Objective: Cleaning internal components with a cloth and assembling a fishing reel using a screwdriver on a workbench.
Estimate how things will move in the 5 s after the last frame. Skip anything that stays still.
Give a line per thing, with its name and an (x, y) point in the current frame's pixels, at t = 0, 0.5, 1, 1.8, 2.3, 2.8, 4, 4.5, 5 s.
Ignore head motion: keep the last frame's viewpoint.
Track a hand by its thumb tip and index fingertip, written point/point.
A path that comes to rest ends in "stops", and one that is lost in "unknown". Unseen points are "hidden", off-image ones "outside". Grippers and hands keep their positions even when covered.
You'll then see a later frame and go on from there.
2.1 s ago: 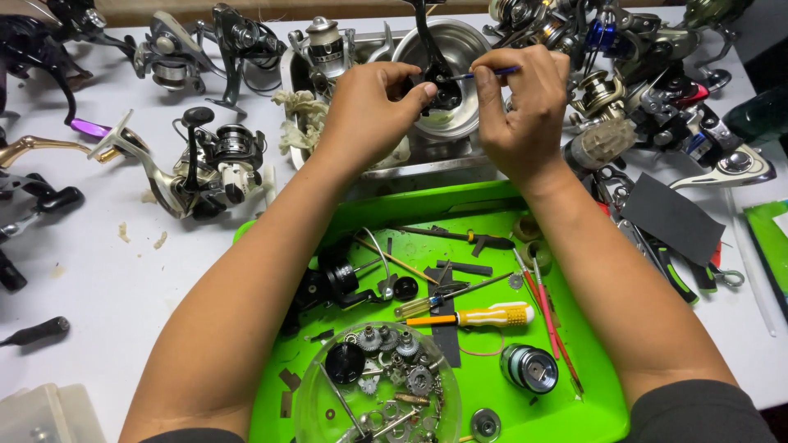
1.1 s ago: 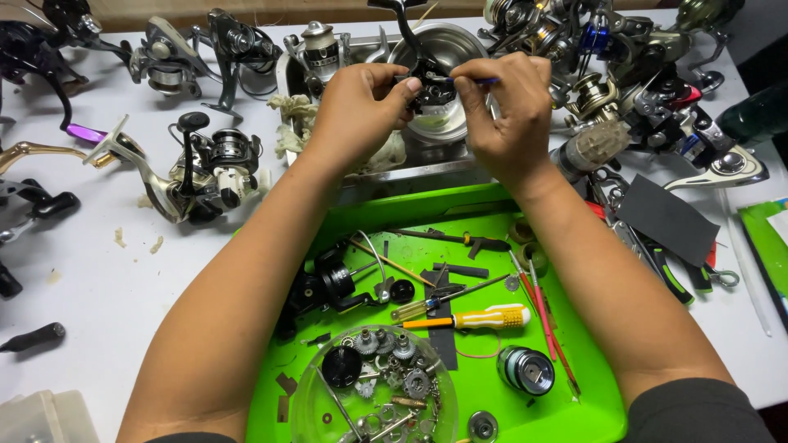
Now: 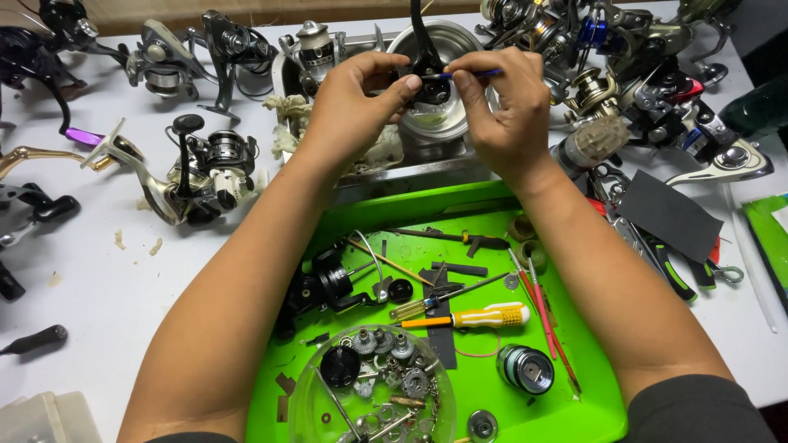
black fishing reel body: (426, 71) (425, 67) (424, 67) (426, 64) (433, 55) (433, 53) (428, 57) stops
small blue-handled brush: (465, 75) (467, 76) (463, 76) (476, 75) (480, 75) (484, 78) (480, 80) stops
left hand: (417, 82)/(411, 65) (410, 81)/(404, 63) (409, 81)/(403, 61) (412, 88)/(411, 61) (418, 88)/(419, 29) (410, 86)/(420, 26) (408, 93)/(411, 22) (407, 93)/(410, 24) (405, 88)/(417, 41)
right hand: (456, 75)/(453, 75) (455, 77)/(453, 75) (453, 77)/(448, 75) (477, 68)/(473, 71) (485, 68)/(483, 79) (484, 70)/(485, 85) (480, 70)/(481, 82) (479, 71)/(479, 83) (476, 68)/(473, 77)

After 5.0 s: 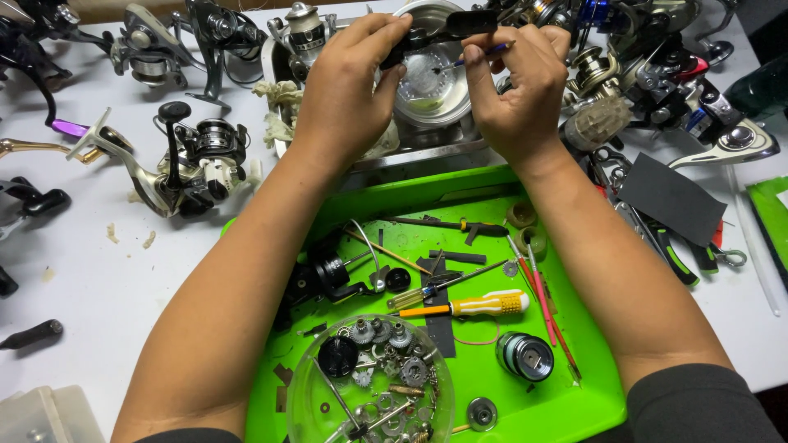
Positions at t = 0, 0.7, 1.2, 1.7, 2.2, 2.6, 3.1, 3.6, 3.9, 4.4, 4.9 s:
black fishing reel body: (419, 38) (413, 34) (407, 32) (406, 29) (406, 28) (403, 29) (412, 37) stops
small blue-handled brush: (473, 58) (472, 56) (463, 68) (452, 75) (439, 87) (462, 55) (463, 52) (459, 52) stops
left hand: (398, 70)/(409, 19) (400, 61)/(401, 12) (401, 52)/(389, 16) (396, 44)/(383, 24) (394, 42)/(383, 24) (386, 38)/(377, 28) (394, 46)/(387, 37) (397, 50)/(389, 40) (399, 53)/(389, 40) stops
right hand: (471, 45)/(468, 55) (452, 55)/(450, 51) (458, 70)/(454, 59) (447, 69)/(446, 69) (436, 79)/(436, 76) (463, 48)/(461, 51) (453, 52)/(451, 49) (448, 53)/(447, 50) (446, 56)/(445, 54) stops

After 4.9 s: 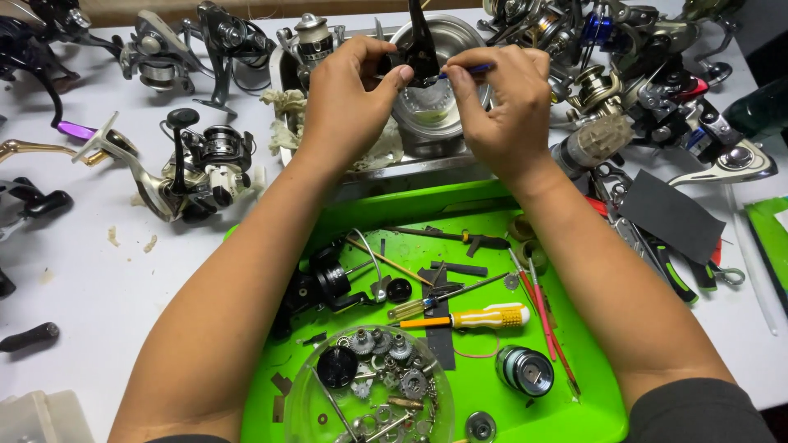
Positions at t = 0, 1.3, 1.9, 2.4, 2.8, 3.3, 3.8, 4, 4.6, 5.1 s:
small blue-handled brush: (461, 71) (446, 95) (484, 58) (457, 72) (457, 78) (458, 70) (458, 74) (466, 70) (460, 93) (456, 100)
left hand: (408, 70)/(396, 53) (404, 63)/(390, 55) (396, 57)/(388, 51) (404, 62)/(396, 63) (409, 69)/(399, 66) (407, 68)/(396, 67) (411, 72)/(397, 67) (411, 72)/(396, 64) (403, 70)/(389, 55) (402, 70)/(389, 54)
right hand: (451, 71)/(448, 72) (445, 84)/(443, 86) (488, 50)/(483, 53) (447, 71)/(449, 69) (443, 74)/(445, 74) (450, 69)/(449, 70) (451, 71)/(451, 73) (454, 69)/(454, 71) (464, 78)/(460, 78) (459, 84)/(457, 89)

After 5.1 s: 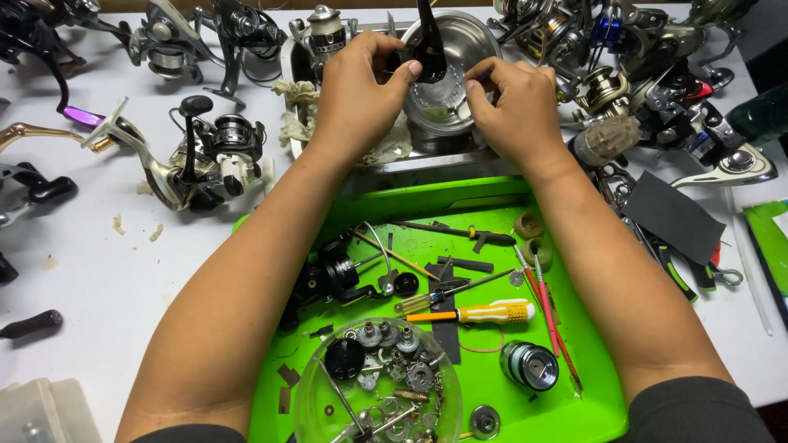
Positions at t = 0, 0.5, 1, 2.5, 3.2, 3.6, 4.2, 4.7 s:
black fishing reel body: (426, 52) (431, 61) (434, 60) (440, 56) stops
small blue-handled brush: (467, 97) (483, 67) (473, 73) (484, 63) (477, 71) (476, 71) (480, 64) (487, 64)
left hand: (416, 65)/(402, 49) (420, 63)/(405, 62) (423, 60)/(411, 66) (423, 75)/(416, 54) (433, 77)/(421, 53) (437, 79)/(425, 52) (432, 86)/(425, 55) (432, 87)/(425, 57)
right hand: (470, 81)/(467, 86) (480, 63)/(479, 61) (463, 72)/(462, 70) (477, 62)/(474, 61) (460, 71)/(459, 69) (462, 70)/(461, 68) (472, 63)/(467, 61) (473, 62)/(471, 60)

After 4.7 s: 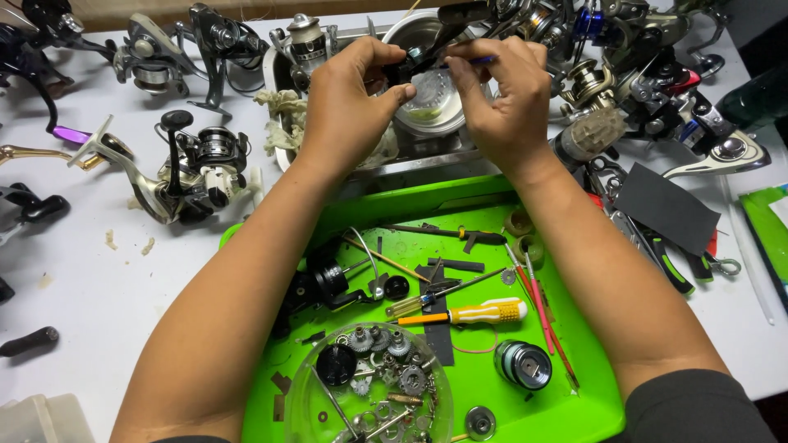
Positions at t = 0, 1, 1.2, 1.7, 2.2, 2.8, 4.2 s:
small blue-handled brush: (465, 63) (451, 90) (450, 89) (462, 62) (465, 61) (452, 71) (440, 80)
left hand: (414, 89)/(404, 59) (408, 74)/(391, 56) (404, 67)/(388, 50) (400, 61)/(386, 52) (398, 66)/(385, 50) (401, 71)/(392, 53) (402, 72)/(388, 55)
right hand: (451, 62)/(449, 60) (447, 82)/(446, 80) (452, 76)/(451, 76) (453, 64)/(453, 60) (455, 62)/(454, 60) (446, 66)/(441, 65) (431, 78)/(429, 78)

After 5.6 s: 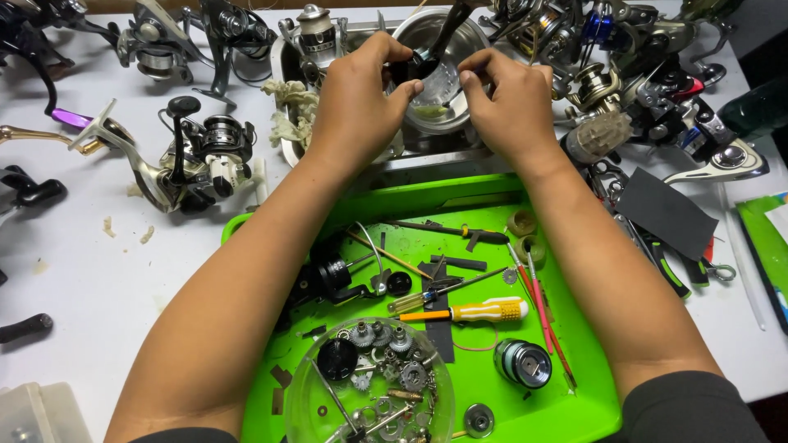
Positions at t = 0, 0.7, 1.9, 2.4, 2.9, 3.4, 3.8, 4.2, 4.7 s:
black fishing reel body: (425, 59) (423, 54) (421, 52) (422, 53) (424, 53) (424, 52) (426, 44) (429, 35) (432, 37)
small blue-handled brush: (461, 90) (464, 91) (464, 66) (469, 65) (471, 64) (467, 63) (478, 60) (484, 59) (484, 59)
left hand: (419, 85)/(406, 60) (416, 70)/(401, 53) (410, 60)/(395, 51) (408, 60)/(394, 53) (409, 64)/(396, 51) (410, 68)/(397, 51) stops
right hand: (466, 75)/(460, 75) (467, 75)/(462, 76) (458, 70)/(451, 66) (459, 67)/(454, 63) (460, 64)/(455, 60) (463, 61)/(456, 58) (467, 61)/(462, 55) (476, 56)/(472, 51) (473, 58)/(468, 52)

